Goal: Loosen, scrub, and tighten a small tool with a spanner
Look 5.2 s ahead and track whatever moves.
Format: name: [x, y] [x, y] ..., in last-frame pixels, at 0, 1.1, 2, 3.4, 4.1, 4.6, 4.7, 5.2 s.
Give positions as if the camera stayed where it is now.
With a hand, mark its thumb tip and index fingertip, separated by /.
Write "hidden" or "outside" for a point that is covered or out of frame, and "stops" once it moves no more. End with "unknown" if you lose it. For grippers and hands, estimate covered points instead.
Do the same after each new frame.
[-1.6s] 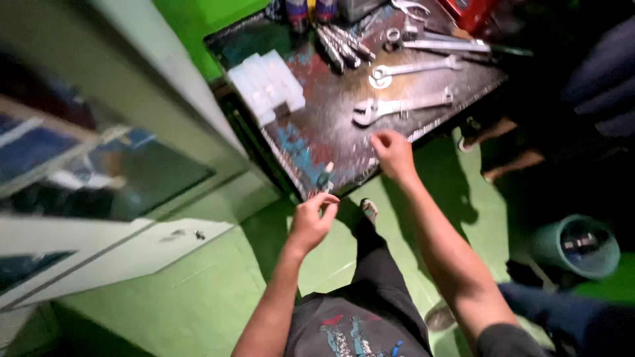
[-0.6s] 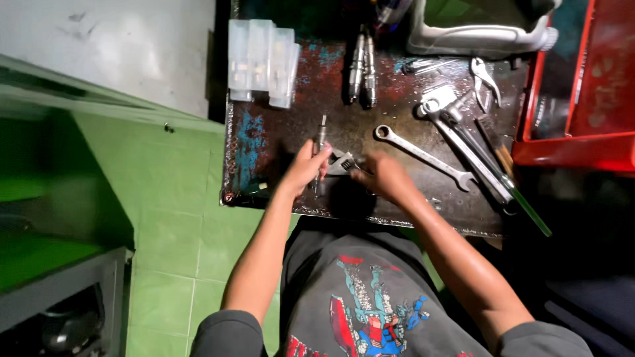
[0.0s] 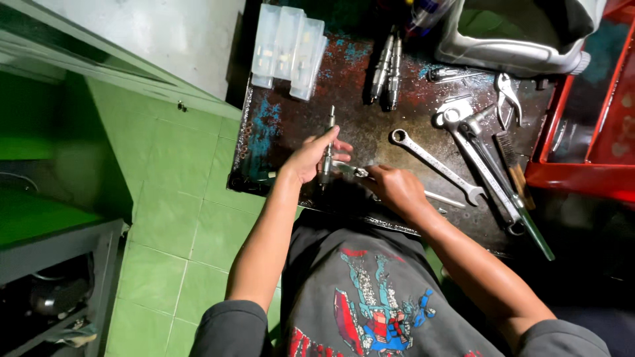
metal fuel injector: [328, 147] [342, 135] [341, 136] [335, 131] [331, 124] [335, 107] [336, 104] [370, 127]
adjustable wrench: [382, 179] [386, 181] [385, 178] [378, 182] [369, 182] [372, 163] [375, 163] [403, 189]
small combination spanner: hidden [401, 204] [370, 126] [355, 130] [362, 131] [373, 156] [368, 149] [393, 134]
large combination spanner: [438, 167] [438, 167] [438, 167] [440, 152] [447, 184] [434, 198] [426, 188] [450, 163]
left hand: [340, 126]/[341, 146] [348, 133]/[345, 138] [347, 132]/[342, 121] [343, 131]/[344, 116] [343, 132]/[342, 137] [348, 130]/[344, 136] [345, 126]/[343, 129] [374, 138]/[370, 119]
right hand: [364, 185]/[366, 173] [414, 217]/[409, 203] [381, 135]/[385, 139] [464, 150]/[473, 165] [482, 215]/[494, 189] [447, 211]/[465, 210] [439, 199]/[455, 201] [452, 179]/[459, 170]

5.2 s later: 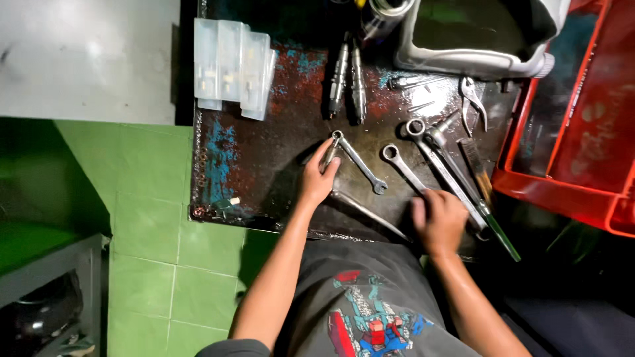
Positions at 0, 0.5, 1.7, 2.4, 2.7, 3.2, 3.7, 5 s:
metal fuel injector: [329, 154] [350, 139] [311, 165] [306, 171] [301, 171] [316, 163] [326, 161] [325, 144]
adjustable wrench: [369, 213] [405, 185] hidden [412, 197] stops
left hand: [337, 160]/[332, 139] [356, 146]/[346, 133] [305, 156]/[311, 158] [298, 178]/[309, 160] [289, 174]/[301, 168] [306, 167]/[311, 157] [316, 167]/[322, 155] [345, 183]/[348, 180]
right hand: [418, 200]/[425, 192] [408, 199]/[415, 190] [318, 190]/[308, 151] [296, 199]/[301, 166] [302, 177]/[307, 165] [346, 187]/[349, 179] [332, 177]/[337, 159] [350, 191]/[353, 186]

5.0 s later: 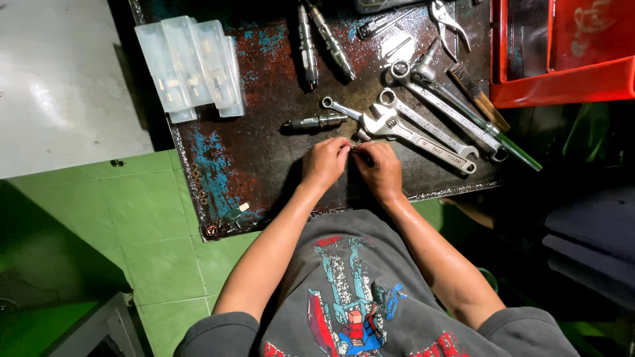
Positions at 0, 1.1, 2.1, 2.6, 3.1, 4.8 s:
left hand: [349, 149]/[350, 146] [350, 146]/[348, 147] [569, 160]/[567, 136] [559, 161]/[550, 135] [557, 161]/[546, 139] [558, 157]/[546, 131]
right hand: [355, 156]/[357, 149] [361, 155]/[364, 149] [601, 136]/[604, 132] [555, 112]/[550, 107] [551, 118]/[547, 110] [559, 121]/[561, 118]

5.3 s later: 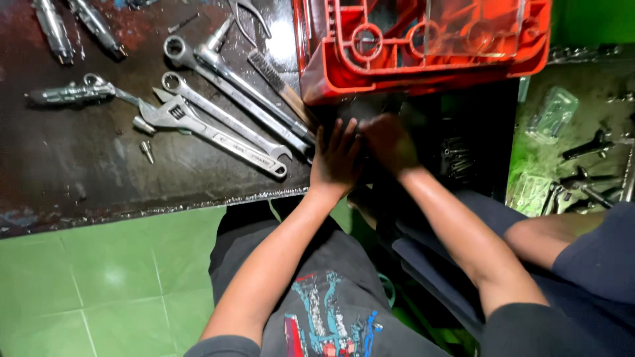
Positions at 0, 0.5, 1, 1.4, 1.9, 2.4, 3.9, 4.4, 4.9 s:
right hand: [377, 116]/[383, 116] [388, 116]/[383, 116] [374, 111]/[370, 106] [360, 119]/[360, 112] [359, 125]/[360, 124] [376, 114]/[379, 119] [371, 116]/[377, 130] [376, 116]/[381, 115] [369, 122]/[366, 116]

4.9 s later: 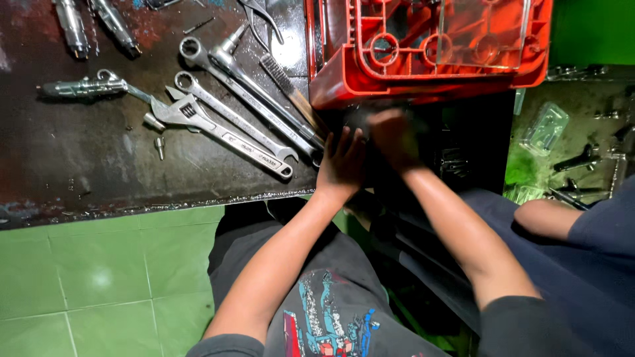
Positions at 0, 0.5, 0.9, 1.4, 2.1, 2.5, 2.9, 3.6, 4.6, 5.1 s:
right hand: [373, 124]/[370, 117] [372, 116]/[374, 109] [374, 126]/[371, 117] [372, 121]/[371, 115] [375, 120]/[378, 122] [384, 120]/[388, 128] [379, 125]/[384, 135] [375, 139]/[372, 135] [380, 127]/[382, 129] [390, 128]/[384, 122]

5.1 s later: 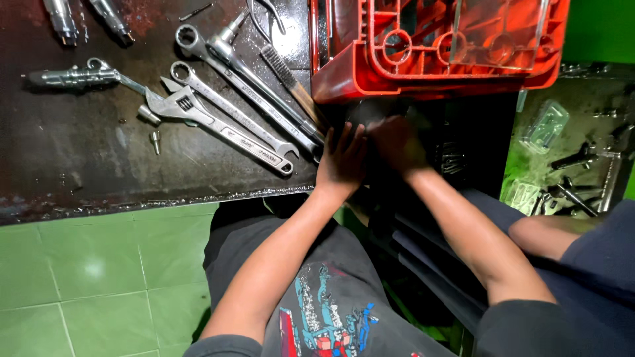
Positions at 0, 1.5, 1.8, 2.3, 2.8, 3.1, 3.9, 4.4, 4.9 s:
right hand: [391, 125]/[386, 119] [380, 112]/[378, 105] [377, 112]/[378, 118] [374, 125]/[372, 121] [378, 114]/[374, 107] [376, 129]/[374, 118] [379, 118]/[380, 120] stops

